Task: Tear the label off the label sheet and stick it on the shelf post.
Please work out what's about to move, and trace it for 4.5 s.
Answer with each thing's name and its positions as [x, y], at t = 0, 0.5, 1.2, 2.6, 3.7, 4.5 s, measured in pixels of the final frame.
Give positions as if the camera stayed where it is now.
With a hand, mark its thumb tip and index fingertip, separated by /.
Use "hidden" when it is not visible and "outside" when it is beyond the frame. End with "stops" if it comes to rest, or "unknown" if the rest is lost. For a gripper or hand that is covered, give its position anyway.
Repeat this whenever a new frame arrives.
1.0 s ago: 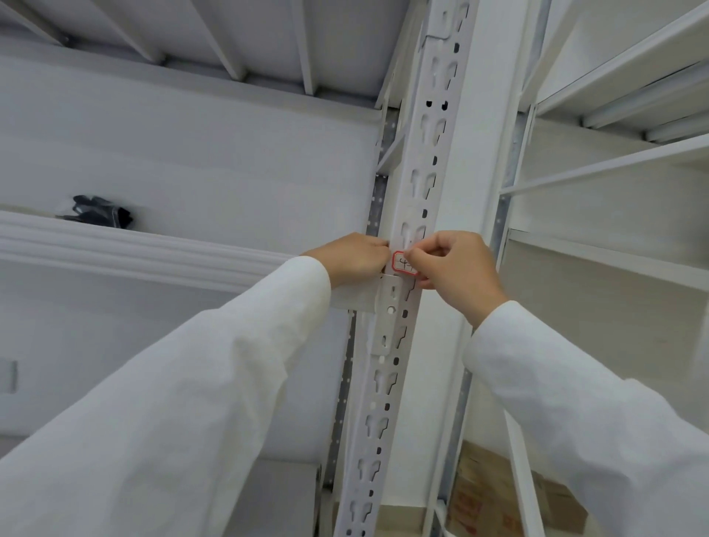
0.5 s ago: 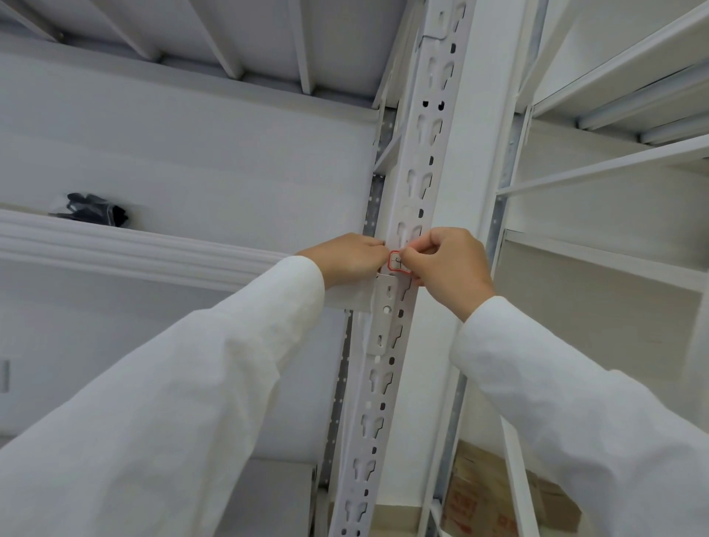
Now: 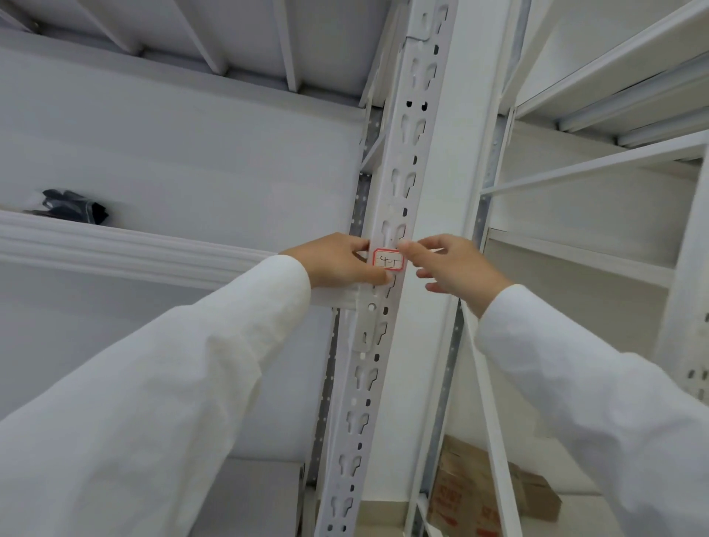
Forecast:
left hand: [394, 278]/[391, 264] [387, 282]/[388, 264] [389, 302]/[388, 267] [384, 253]/[378, 264] [379, 243]/[378, 260] [374, 235]/[373, 269]
right hand: [395, 240]/[412, 245] [394, 257]/[384, 248] [387, 270]/[385, 251] [386, 267]/[384, 253] [398, 252]/[384, 252] [376, 268]/[383, 253]

